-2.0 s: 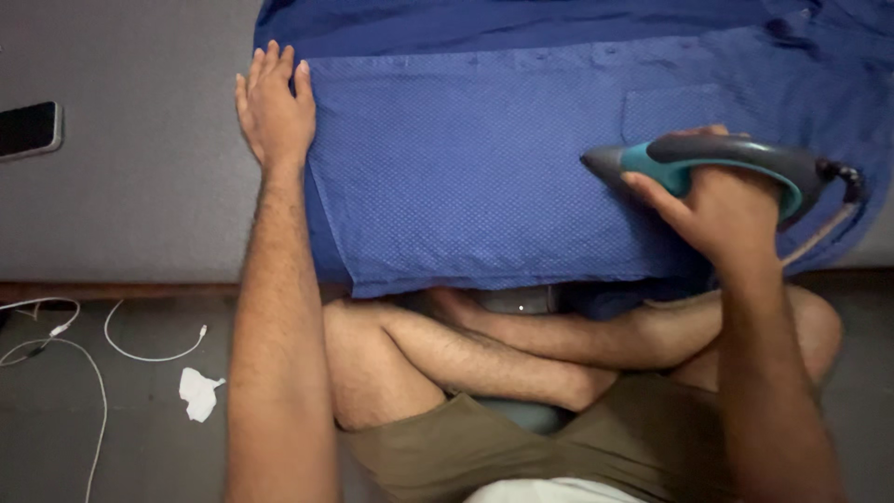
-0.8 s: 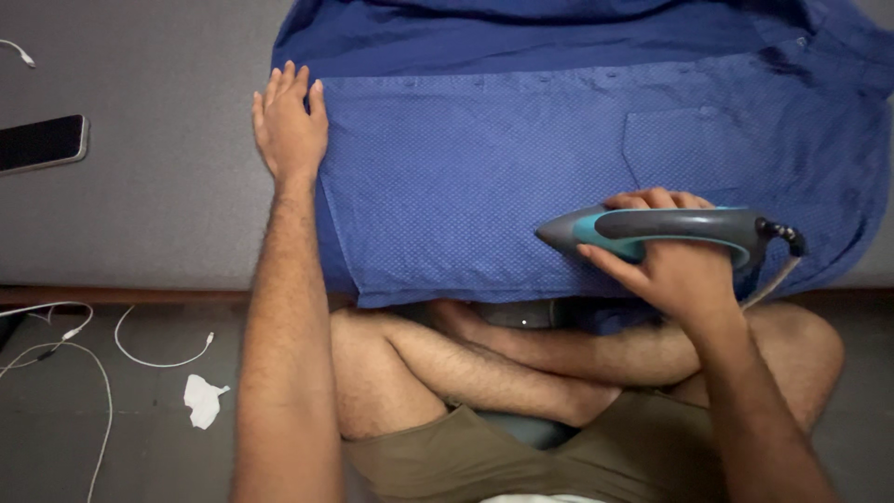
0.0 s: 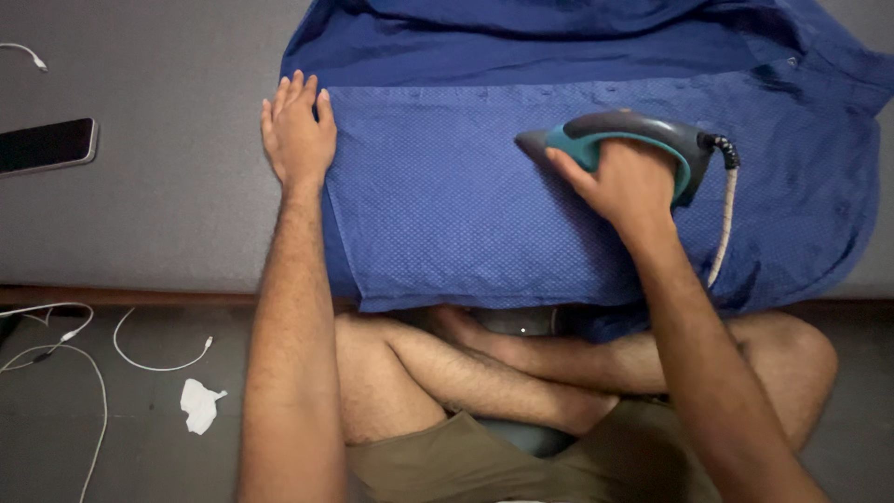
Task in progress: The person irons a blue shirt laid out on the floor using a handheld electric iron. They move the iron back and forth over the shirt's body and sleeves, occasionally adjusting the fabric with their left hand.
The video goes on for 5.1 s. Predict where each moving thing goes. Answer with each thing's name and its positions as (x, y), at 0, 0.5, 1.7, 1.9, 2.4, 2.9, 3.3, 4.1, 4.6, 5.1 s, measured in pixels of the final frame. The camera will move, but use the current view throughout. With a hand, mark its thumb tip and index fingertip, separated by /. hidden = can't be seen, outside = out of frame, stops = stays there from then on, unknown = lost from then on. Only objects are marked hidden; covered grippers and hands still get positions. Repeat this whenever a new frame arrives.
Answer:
teal and grey electric iron: (619, 151) (600, 242) (573, 166) (580, 195) (587, 274) (584, 215) (579, 151) (597, 248) (599, 277) (592, 175)
right hand: (551, 155)/(587, 134) (529, 253)/(559, 213) (506, 178)/(540, 154) (511, 209)/(543, 182) (514, 280)/(547, 234) (513, 217)/(553, 189) (515, 149)/(554, 135) (526, 245)/(565, 211) (526, 274)/(567, 236) (526, 180)/(566, 162)

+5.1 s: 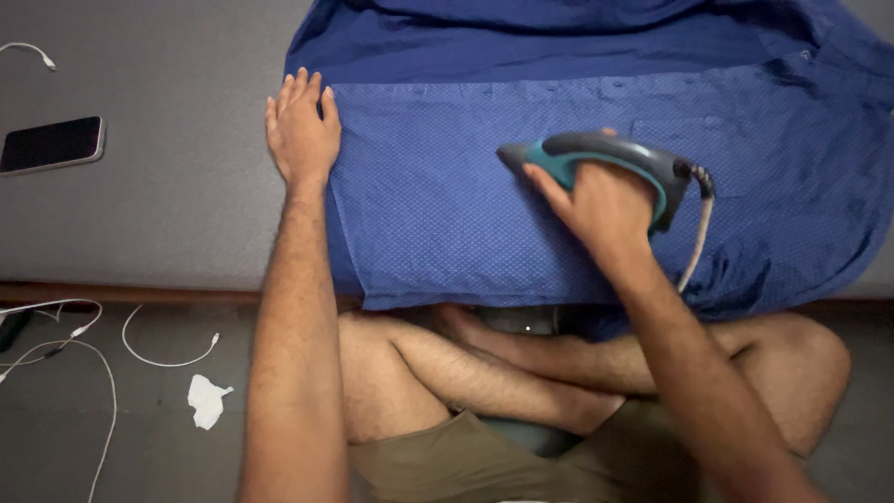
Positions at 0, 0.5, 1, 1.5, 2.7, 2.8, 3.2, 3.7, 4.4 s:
teal and grey electric iron: (598, 168) (597, 141) (580, 234) (559, 235) (511, 207) (504, 227) (478, 262) (446, 190) (450, 166)
right hand: (531, 173)/(572, 155) (530, 149)/(566, 129) (509, 244)/(543, 206) (488, 246)/(525, 205) (450, 227)/(484, 192) (442, 244)/(475, 208) (416, 281)/(445, 237) (383, 203)/(414, 174) (391, 192)/(423, 160)

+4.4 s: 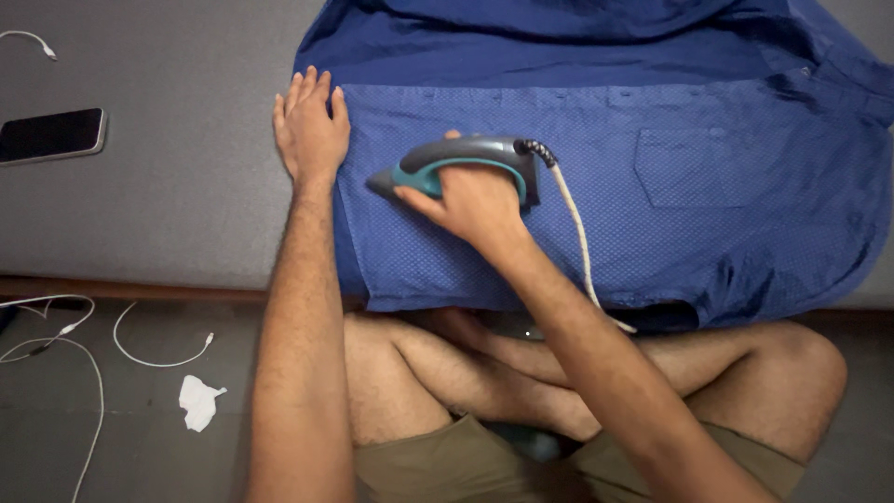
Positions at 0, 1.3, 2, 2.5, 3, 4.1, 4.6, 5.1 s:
teal and grey electric iron: (458, 169) (649, 209) (759, 175) (726, 235) (702, 238) (637, 220) (594, 267) (600, 153)
right hand: (399, 194)/(431, 162) (575, 197)/(623, 184) (682, 161)/(741, 165) (642, 223)/(688, 205) (627, 223)/(678, 207) (565, 221)/(604, 195) (522, 274)/(556, 230) (534, 159)/(571, 138)

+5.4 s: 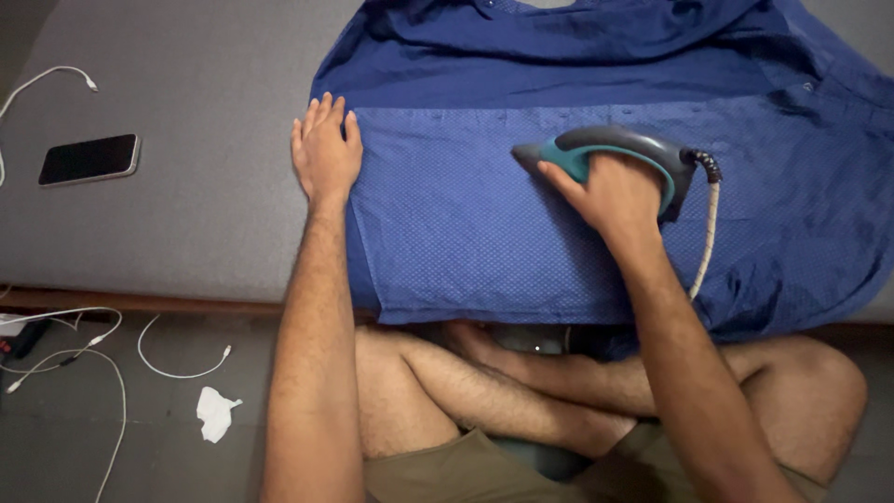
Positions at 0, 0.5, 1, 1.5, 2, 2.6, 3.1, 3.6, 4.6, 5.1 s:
teal and grey electric iron: (608, 163) (613, 265) (607, 279) (639, 174) (786, 151) (769, 235) (741, 234) (722, 150) (448, 239) (532, 173)
left hand: (349, 117)/(338, 100) (349, 118)/(337, 101) (348, 119)/(335, 102) (366, 135)/(339, 109) (375, 153)/(343, 124) (385, 130)/(338, 104) stops
right hand: (543, 170)/(581, 152) (542, 268)/(576, 232) (538, 282)/(580, 240) (570, 176)/(611, 156) (720, 145)/(771, 144) (682, 218)/(736, 212) (663, 221)/(716, 213) (653, 131)/(697, 129) (391, 242)/(428, 219) (470, 182)/(497, 164)

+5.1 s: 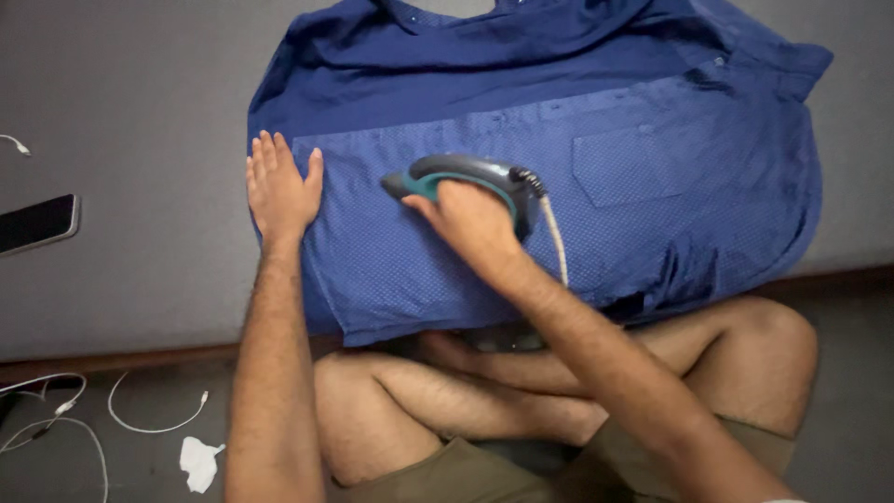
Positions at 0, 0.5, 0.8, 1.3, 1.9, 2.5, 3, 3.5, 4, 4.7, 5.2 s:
teal and grey electric iron: (465, 186) (533, 146) (548, 187) (641, 185) (655, 180) (547, 266) (489, 178) (600, 138) (626, 180) (527, 221) (510, 189)
right hand: (405, 203)/(430, 181) (480, 164)/(503, 134) (500, 212)/(519, 178) (584, 202)/(611, 171) (593, 193)/(624, 164) (492, 291)/(514, 237) (439, 198)/(465, 165) (540, 144)/(574, 120) (559, 184)/(598, 163) (479, 242)/(504, 193) (470, 209)/(496, 192)

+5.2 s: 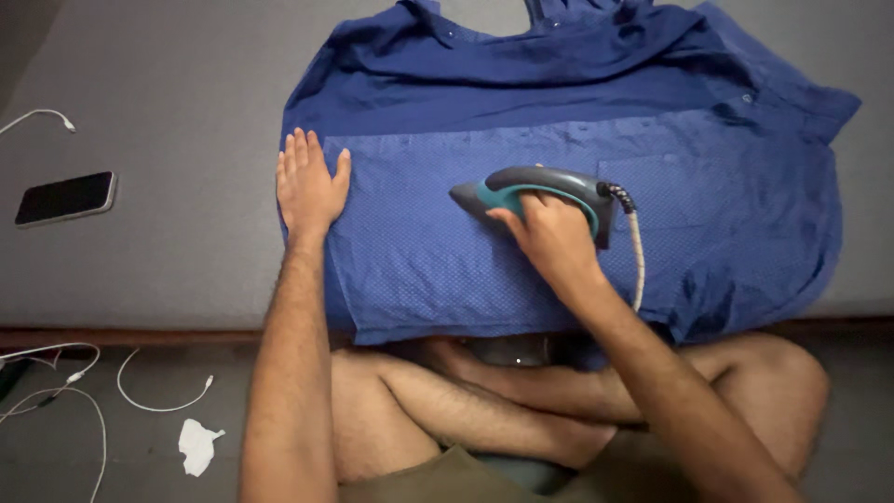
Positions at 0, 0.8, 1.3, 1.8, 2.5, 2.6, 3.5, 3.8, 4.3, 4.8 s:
teal and grey electric iron: (538, 200) (545, 203) (545, 203) (545, 203) (545, 203) (545, 203) (536, 216) (538, 218) (522, 226) (515, 226)
small black device: hidden outside hidden hidden hidden hidden (717, 201) (720, 205) (728, 199) hidden
left hand: (345, 154)/(306, 132) (338, 151)/(300, 125) (347, 147)/(310, 120) (345, 147)/(308, 120) (428, 172)/(427, 167) (548, 221)/(532, 212) (581, 271)/(506, 206) (580, 251)/(525, 214) (482, 252)/(484, 192) (473, 239)/(481, 184)

